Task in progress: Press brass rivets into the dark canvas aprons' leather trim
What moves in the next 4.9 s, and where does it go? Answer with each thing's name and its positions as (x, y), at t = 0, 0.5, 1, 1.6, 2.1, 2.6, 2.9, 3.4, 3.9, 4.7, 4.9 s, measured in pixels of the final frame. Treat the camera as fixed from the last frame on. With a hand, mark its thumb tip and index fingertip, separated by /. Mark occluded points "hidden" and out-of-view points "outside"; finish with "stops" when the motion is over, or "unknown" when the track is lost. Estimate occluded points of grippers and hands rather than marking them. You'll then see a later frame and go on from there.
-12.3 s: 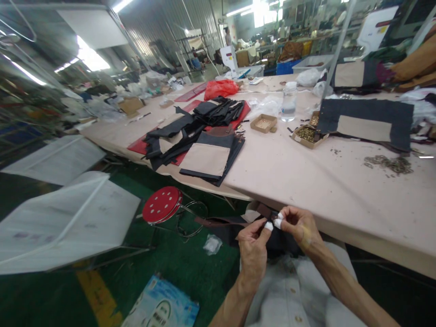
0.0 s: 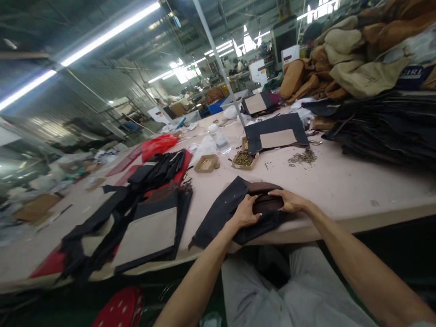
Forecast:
left hand: (261, 215)/(260, 197) (258, 203)/(263, 201) (264, 200)/(265, 197) (267, 201)/(267, 200) (268, 200)/(266, 201) (266, 198)/(264, 198) (266, 198)/(263, 198) (267, 198)/(265, 198) (266, 201)/(265, 200) (265, 202)/(266, 201) (261, 201)/(264, 200)
right hand: (278, 210)/(269, 194) (280, 203)/(273, 201) (278, 202)/(271, 198) (276, 197)/(273, 195) (275, 193)/(275, 190) (277, 166)/(275, 165) (265, 167)/(265, 167) (269, 168)/(270, 165) (268, 174)/(268, 175) (273, 198)/(272, 199) (272, 199)/(270, 198)

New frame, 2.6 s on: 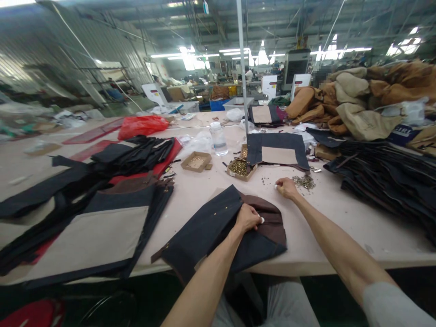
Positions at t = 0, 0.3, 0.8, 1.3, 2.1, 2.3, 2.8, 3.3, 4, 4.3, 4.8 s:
left hand: (263, 222)/(260, 221) (263, 221)/(259, 220) (264, 222)/(261, 221) (263, 225)/(262, 224) (261, 227)/(263, 225) (258, 225)/(261, 224) (253, 221)/(253, 218) (251, 219)/(251, 217) (250, 220)/(251, 219) (253, 219)/(253, 222) (253, 223)/(254, 223)
right hand: (279, 187)/(277, 186) (265, 185)/(264, 185) (269, 187)/(269, 183) (269, 195)/(268, 195) (271, 223)/(268, 224) (270, 224)/(268, 222) (268, 224)/(269, 221) (294, 189)/(293, 187) (293, 191)/(290, 190) (266, 212)/(263, 211) (257, 223)/(256, 217)

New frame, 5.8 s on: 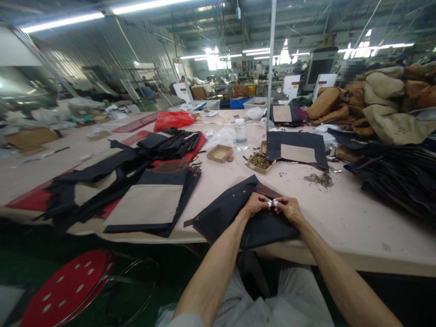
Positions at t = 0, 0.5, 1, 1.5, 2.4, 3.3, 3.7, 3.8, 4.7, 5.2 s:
left hand: (270, 205)/(272, 204) (272, 204)/(272, 203) (272, 202)/(271, 203) (273, 205)/(271, 201) (267, 200)/(266, 198) (274, 207)/(274, 206) (276, 208)/(276, 208) (275, 209)/(277, 208) (281, 213)/(280, 211) (281, 210)/(279, 210)
right hand: (275, 202)/(273, 202) (276, 202)/(275, 201) (276, 203)/(274, 201) (276, 203)/(274, 200) (277, 207)/(273, 203) (280, 204)/(278, 200) (278, 208)/(278, 208) (280, 211)/(279, 209) (291, 210)/(288, 207) (293, 208)/(291, 205)

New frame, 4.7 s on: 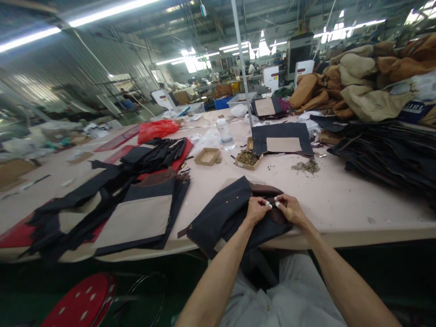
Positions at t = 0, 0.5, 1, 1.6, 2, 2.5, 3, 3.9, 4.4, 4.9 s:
left hand: (270, 207)/(269, 206) (269, 205)/(269, 205) (268, 205)/(268, 204) (268, 205)/(268, 205) (268, 205)/(267, 206) (267, 207)/(268, 206) (268, 207)/(268, 206) (265, 203)/(263, 199) (257, 203)/(256, 201) (258, 205)/(256, 203)
right hand: (278, 204)/(276, 201) (280, 201)/(279, 198) (279, 205)/(278, 202) (278, 205)/(277, 202) (276, 206)/(275, 204) (274, 210)/(271, 205) (270, 209)/(271, 208) (268, 204)/(268, 203) (265, 207)/(262, 204) (266, 204)/(265, 204)

